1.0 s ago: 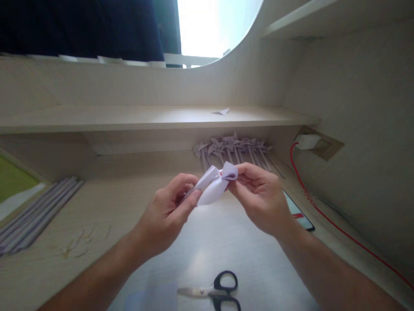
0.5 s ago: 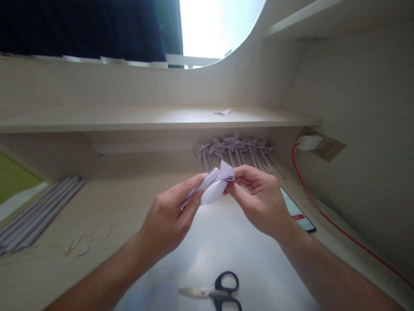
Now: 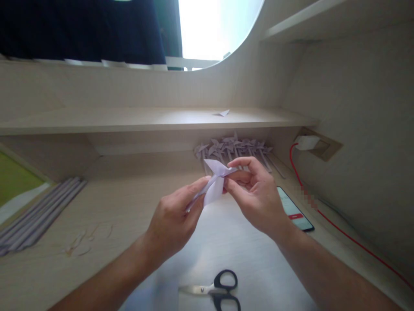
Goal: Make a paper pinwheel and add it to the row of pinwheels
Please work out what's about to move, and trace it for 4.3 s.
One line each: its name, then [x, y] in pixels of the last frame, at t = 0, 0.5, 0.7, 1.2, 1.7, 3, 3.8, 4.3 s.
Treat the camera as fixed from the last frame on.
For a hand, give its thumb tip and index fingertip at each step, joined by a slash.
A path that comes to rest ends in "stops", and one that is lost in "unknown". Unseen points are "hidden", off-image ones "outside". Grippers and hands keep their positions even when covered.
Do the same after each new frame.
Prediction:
pale lilac paper pinwheel on a stick: [214, 181] [223, 178] [222, 174] [232, 161] [236, 156] [233, 152] stops
left hand: [204, 199]/[212, 180] [228, 186]/[226, 187] [229, 178]/[226, 179] [237, 171]/[230, 167] [218, 179]/[219, 173] [223, 190]/[225, 187] [238, 193]/[238, 192] [239, 192]/[238, 193]
right hand: [222, 179]/[227, 168] [242, 170]/[249, 161] [243, 183]/[246, 187] [231, 193]/[231, 201] [234, 182]/[235, 177] [288, 228]/[291, 216] [291, 224]/[293, 214] [291, 224]/[293, 215]

